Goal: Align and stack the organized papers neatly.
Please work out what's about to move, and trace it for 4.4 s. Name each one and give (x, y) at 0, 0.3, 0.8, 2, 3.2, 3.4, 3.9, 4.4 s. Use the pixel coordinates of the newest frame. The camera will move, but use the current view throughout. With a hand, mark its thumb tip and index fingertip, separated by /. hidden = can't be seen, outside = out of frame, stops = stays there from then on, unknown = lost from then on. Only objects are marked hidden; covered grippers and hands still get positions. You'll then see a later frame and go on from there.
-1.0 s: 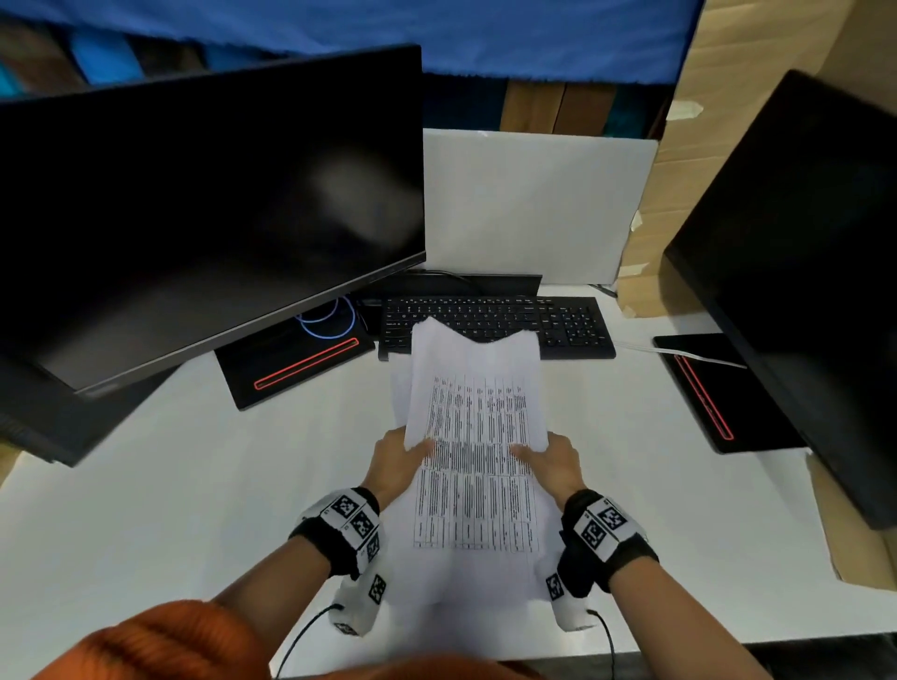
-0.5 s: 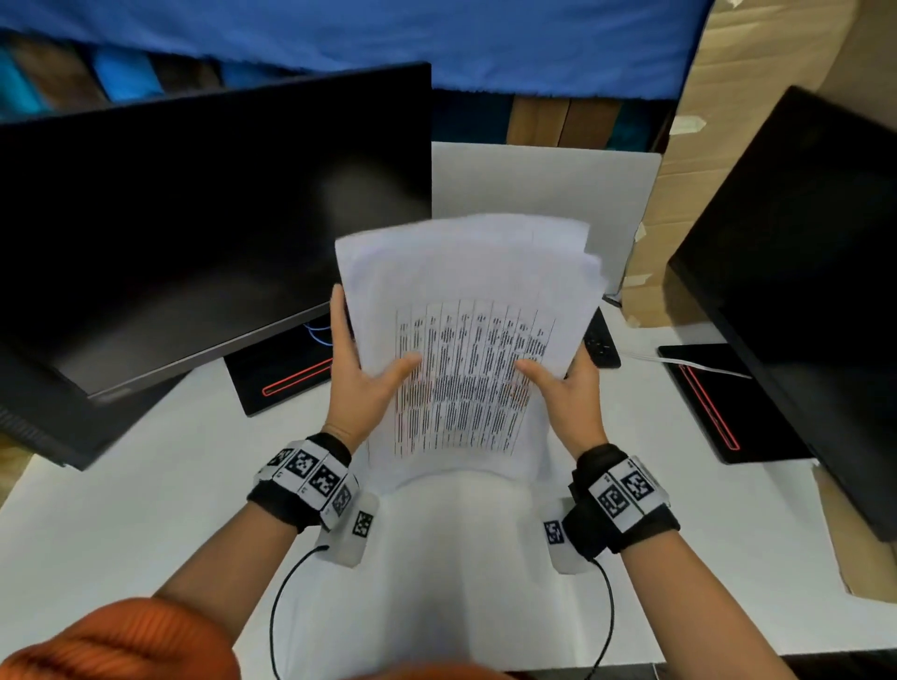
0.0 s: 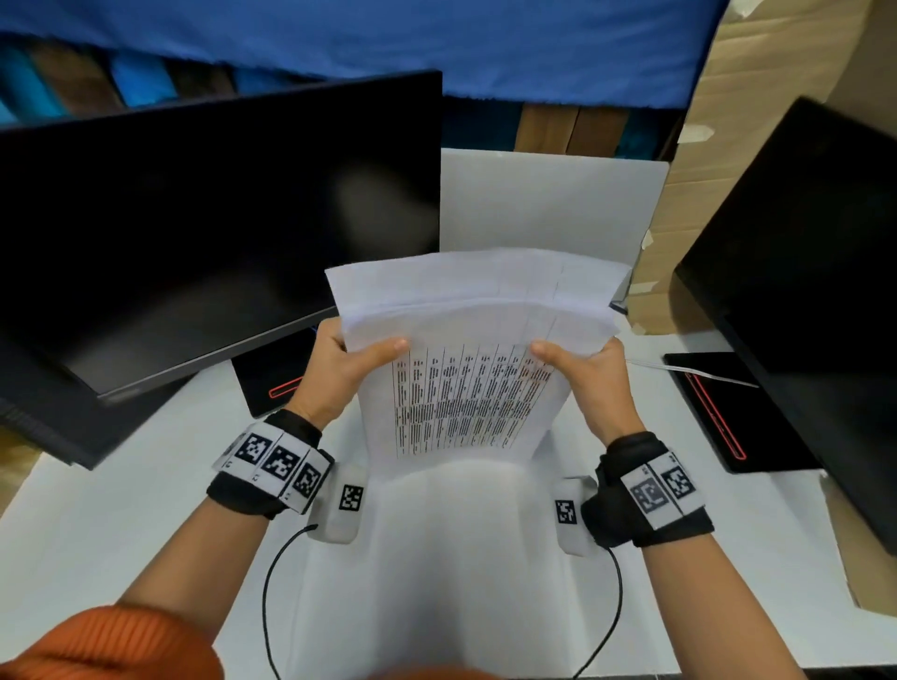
stack of printed white papers: (469, 381) (472, 385) (473, 387) (473, 398) (473, 412) (476, 409) (507, 384) (527, 359)
left hand: (407, 342)/(412, 310) (414, 338)/(419, 302) (383, 279)/(413, 276) (419, 368)/(425, 351) (385, 409)/(383, 392) (384, 388)/(386, 373) (452, 349)/(447, 358) (470, 339)/(470, 318)
right hand: (531, 346)/(541, 326) (537, 312)/(550, 297) (574, 280)/(548, 303) (470, 320)/(484, 307) (558, 413)/(564, 403) (579, 383)/(590, 365) (540, 354)/(536, 349) (591, 356)/(606, 338)

